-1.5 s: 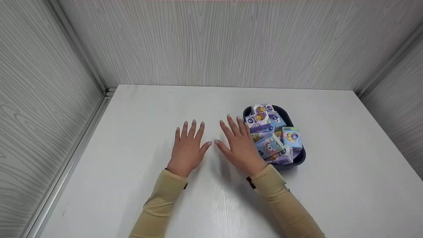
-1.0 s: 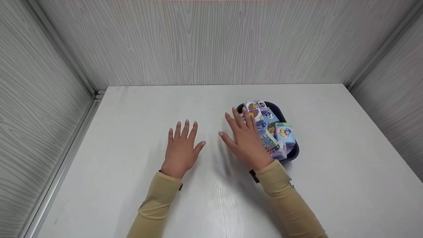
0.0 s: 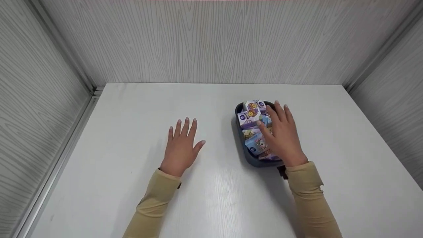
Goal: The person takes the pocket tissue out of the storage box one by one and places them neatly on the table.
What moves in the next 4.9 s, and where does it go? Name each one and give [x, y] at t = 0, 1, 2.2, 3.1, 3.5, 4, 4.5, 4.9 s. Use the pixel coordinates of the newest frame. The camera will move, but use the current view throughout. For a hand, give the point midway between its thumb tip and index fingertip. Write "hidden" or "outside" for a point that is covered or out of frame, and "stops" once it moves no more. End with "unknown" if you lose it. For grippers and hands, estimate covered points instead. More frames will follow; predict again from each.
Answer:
right hand: [261, 112] [301, 119] [285, 126] stops

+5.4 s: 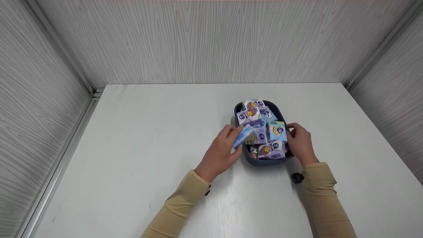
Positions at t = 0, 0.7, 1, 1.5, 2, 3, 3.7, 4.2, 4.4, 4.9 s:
light blue tissue pack: [243, 136] [200, 141] [194, 144] [185, 141] [170, 129] [165, 125] stops
left hand: [241, 133] [198, 140] [195, 147] [186, 141] [172, 129] [167, 122] [217, 123] [255, 132] [256, 132] [263, 133]

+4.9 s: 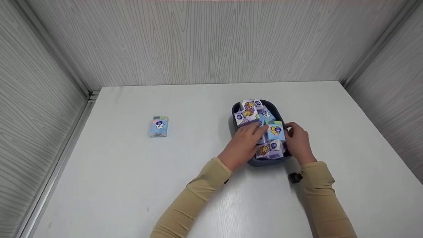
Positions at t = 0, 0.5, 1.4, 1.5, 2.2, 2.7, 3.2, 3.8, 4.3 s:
purple and white cartoon tissue pack: [256, 136] [255, 135] [245, 133] [243, 132] [233, 133] [221, 137] [211, 141] [195, 134] [181, 127]
left hand: [261, 133] [261, 133] [247, 135] [245, 134] [232, 131] [221, 139] [213, 147] [198, 139] [183, 130]

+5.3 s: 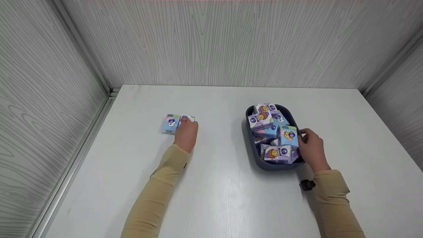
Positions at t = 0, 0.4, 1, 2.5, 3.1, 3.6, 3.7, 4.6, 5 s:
left hand: [190, 125] [190, 124] [191, 122] [269, 151] [282, 151] [284, 152] [283, 152] [282, 160] [279, 160]

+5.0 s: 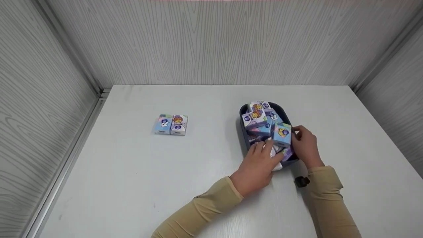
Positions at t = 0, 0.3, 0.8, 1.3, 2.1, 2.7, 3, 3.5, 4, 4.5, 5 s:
purple and white cartoon tissue pack: [272, 156] [269, 154] [261, 152] [238, 149] [223, 157] [205, 140] [199, 135] [194, 131] [193, 127] stops
left hand: [274, 158] [269, 157] [257, 154] [238, 148] [222, 153] [212, 145] [205, 141] [196, 139] [197, 134] [196, 131] [197, 131]

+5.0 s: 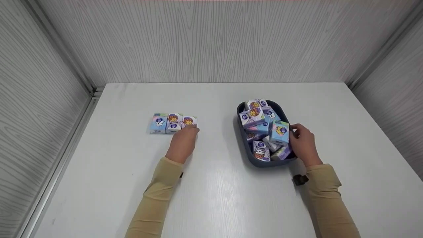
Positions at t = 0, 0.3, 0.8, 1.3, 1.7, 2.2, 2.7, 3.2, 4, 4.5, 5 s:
purple and white cartoon tissue pack: [252, 117] [252, 117] [252, 117] [252, 117] [252, 117] [254, 117] [256, 120] [258, 126] [253, 122] [229, 123] [224, 133]
left hand: [193, 130] [195, 129] [200, 128] [219, 124] [233, 119] [248, 119] [252, 122] [254, 124] [249, 121] [226, 120] [223, 132]

